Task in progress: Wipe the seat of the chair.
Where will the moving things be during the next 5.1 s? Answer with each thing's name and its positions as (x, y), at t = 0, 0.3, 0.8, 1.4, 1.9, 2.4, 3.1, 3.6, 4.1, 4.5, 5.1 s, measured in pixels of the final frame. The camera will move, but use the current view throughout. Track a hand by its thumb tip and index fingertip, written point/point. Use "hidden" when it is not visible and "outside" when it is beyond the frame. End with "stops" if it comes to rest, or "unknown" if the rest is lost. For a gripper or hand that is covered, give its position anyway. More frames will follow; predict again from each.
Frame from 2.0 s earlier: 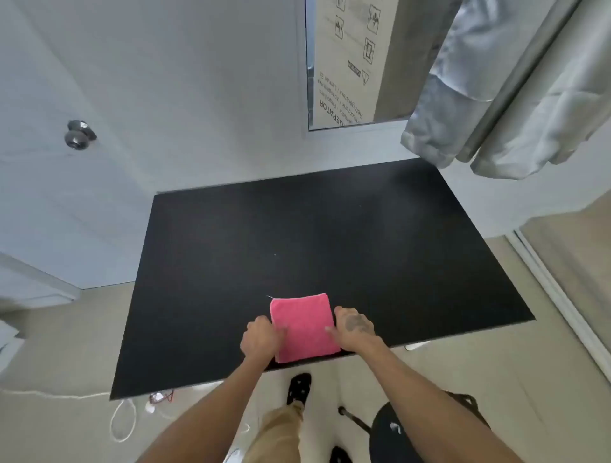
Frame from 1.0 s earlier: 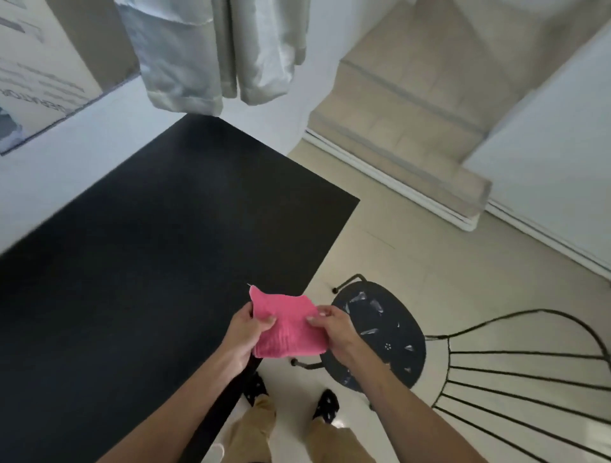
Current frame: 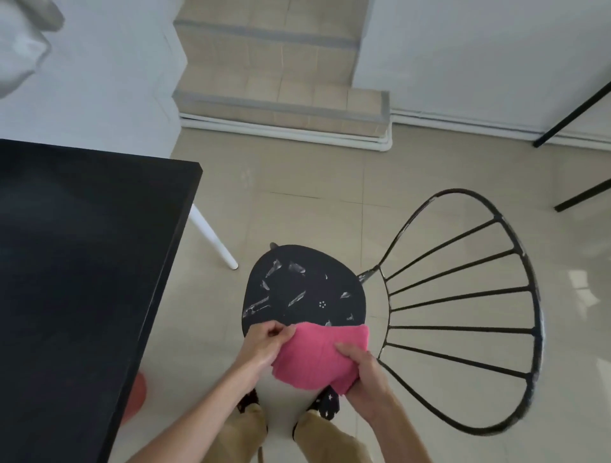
pink cloth: (320, 356) (331, 322) (342, 292) (308, 274) (326, 292) (324, 271) (333, 276) (285, 264) (292, 288) (288, 267) (270, 324)
left hand: (295, 325)/(294, 337) (249, 301)/(254, 306) (249, 282)/(255, 286) (247, 280)/(255, 285) (249, 283)/(253, 282) (249, 289)/(254, 294) (250, 288)/(255, 288) (248, 298)/(254, 297) (247, 299)/(253, 298) (248, 299)/(252, 299) (244, 315)/(250, 316)
right hand: (332, 350)/(328, 341) (329, 327)/(332, 315) (345, 289)/(350, 277) (290, 268)/(309, 252) (304, 295)/(327, 272) (303, 264)/(323, 247) (319, 274)/(326, 257) (265, 260)/(274, 242) (283, 298)/(281, 277) (269, 268)/(277, 249) (255, 339)/(254, 316)

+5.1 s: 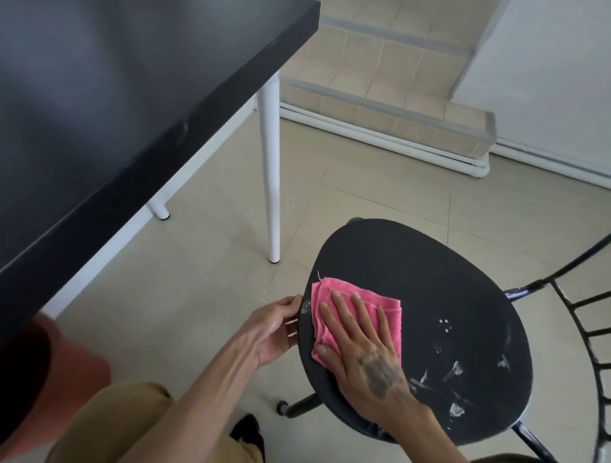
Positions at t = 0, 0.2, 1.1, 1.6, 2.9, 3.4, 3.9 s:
pink cloth: (356, 322) (358, 283) (345, 307) (344, 278) (418, 348) (403, 333) (500, 380)
left hand: (304, 299)/(314, 303) (306, 299)/(314, 301) (297, 302)/(312, 307) (284, 293)/(308, 305) (284, 268)/(304, 304) (297, 277)/(302, 296) (297, 280)/(294, 296)
right hand: (323, 341)/(326, 301) (328, 292)/(335, 257) (307, 309)/(315, 275) (309, 281)/(314, 251) (385, 359)/(384, 321) (368, 331)/(379, 299) (465, 380)/(471, 347)

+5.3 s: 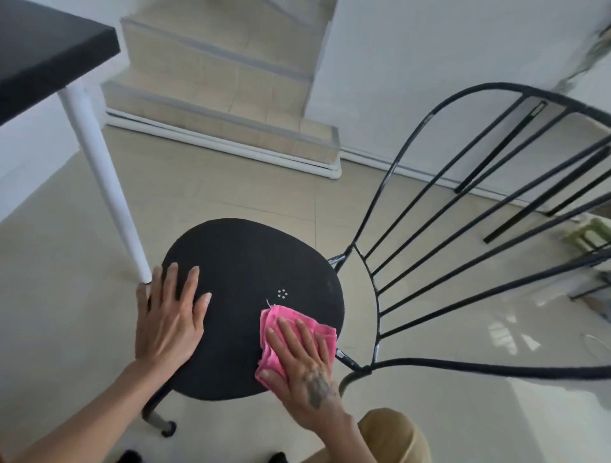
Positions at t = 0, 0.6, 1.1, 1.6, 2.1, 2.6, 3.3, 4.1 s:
pink cloth: (296, 346) (324, 284) (290, 245) (218, 227) (293, 290) (326, 295) (336, 266) (332, 281)
left hand: (204, 295)/(190, 275) (209, 260)/(197, 242) (197, 246)/(178, 226) (191, 245)/(171, 220) (204, 253)/(189, 238) (269, 279)/(261, 256) (299, 263)/(289, 244) (302, 263)/(290, 245)
right hand: (264, 368)/(274, 325) (299, 282)/(314, 259) (264, 238)/(275, 220) (193, 240)/(193, 217) (262, 296)/(275, 271) (299, 290)/(312, 268) (325, 268)/(340, 253) (313, 284)/(326, 262)

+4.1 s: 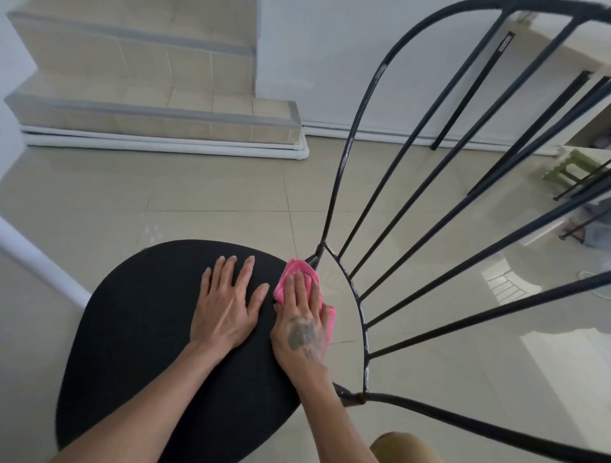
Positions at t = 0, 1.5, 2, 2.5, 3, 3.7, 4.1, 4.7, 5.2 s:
pink cloth: (304, 295) (307, 274) (301, 293) (304, 290) (303, 342) (332, 386) (336, 384) (338, 389) (332, 389)
left hand: (261, 284)/(246, 261) (265, 284)/(250, 258) (265, 285)/(249, 258) (261, 283)/(247, 258) (264, 286)/(242, 253) (282, 369)/(269, 329) (283, 371)/(270, 329) stops
right hand: (281, 304)/(293, 273) (305, 254)/(298, 263) (298, 267)/(305, 275) (283, 289)/(304, 268) (281, 365)/(293, 318) (312, 424)/(335, 369) (320, 416)/(338, 362) (334, 423)/(337, 375) (328, 423)/(333, 372)

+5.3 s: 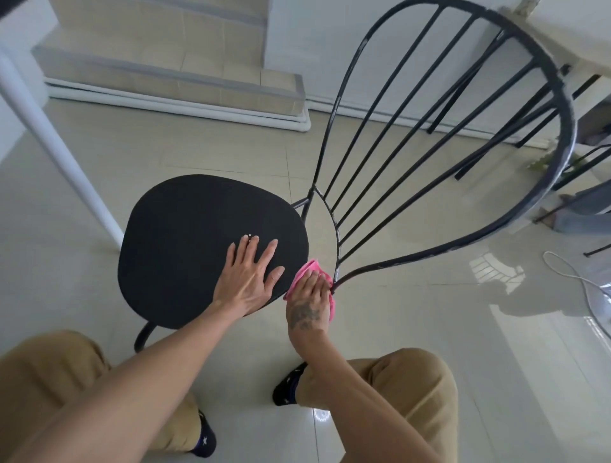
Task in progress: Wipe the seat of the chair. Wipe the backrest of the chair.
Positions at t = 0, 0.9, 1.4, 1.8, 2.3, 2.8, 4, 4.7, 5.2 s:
pink cloth: (311, 285) (306, 310) (301, 282) (303, 309) (338, 306) (346, 289) (338, 288) (340, 292) (337, 256)
left hand: (278, 267)/(270, 242) (294, 263)/(291, 236) (292, 257)/(292, 234) (294, 258)/(291, 233) (296, 261)/(292, 237) (298, 252)/(294, 228) (302, 251)/(301, 231) stops
right hand: (305, 312)/(314, 270) (322, 311)/(315, 298) (309, 266)/(298, 278) (309, 296)/(309, 299) (347, 306)/(340, 307) (364, 279)/(348, 283) (356, 280)/(336, 275) (361, 282)/(336, 283) (330, 245)/(326, 247)

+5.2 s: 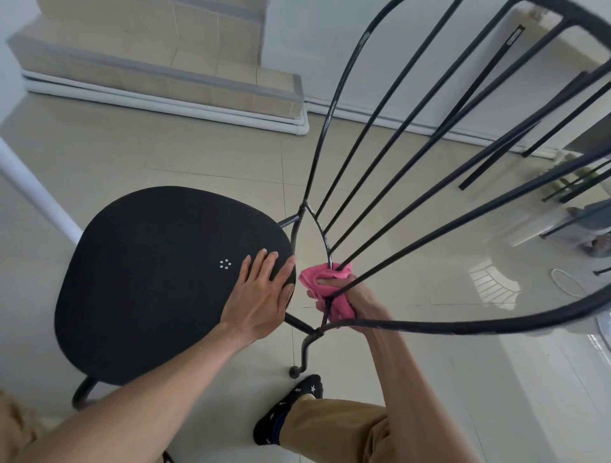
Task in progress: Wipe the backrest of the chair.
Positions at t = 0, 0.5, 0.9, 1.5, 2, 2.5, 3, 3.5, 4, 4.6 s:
pink cloth: (328, 289) (330, 292) (337, 315) (330, 296) (328, 295) (333, 274) (332, 275) (333, 281) (329, 276) (332, 299)
left hand: (288, 282)/(288, 257) (287, 281)/(287, 255) (288, 282)/(286, 254) (289, 281)/(286, 254) (288, 280)/(286, 253) (288, 252)/(283, 225) stops
right hand: (320, 276)/(315, 279) (325, 281)/(314, 281) (354, 297)/(334, 324) (322, 286)/(321, 283) (327, 287)/(324, 283) (331, 259)/(328, 261) (328, 260)/(326, 264) (329, 272)/(327, 272) (315, 262)/(315, 270) (335, 299)/(337, 307)

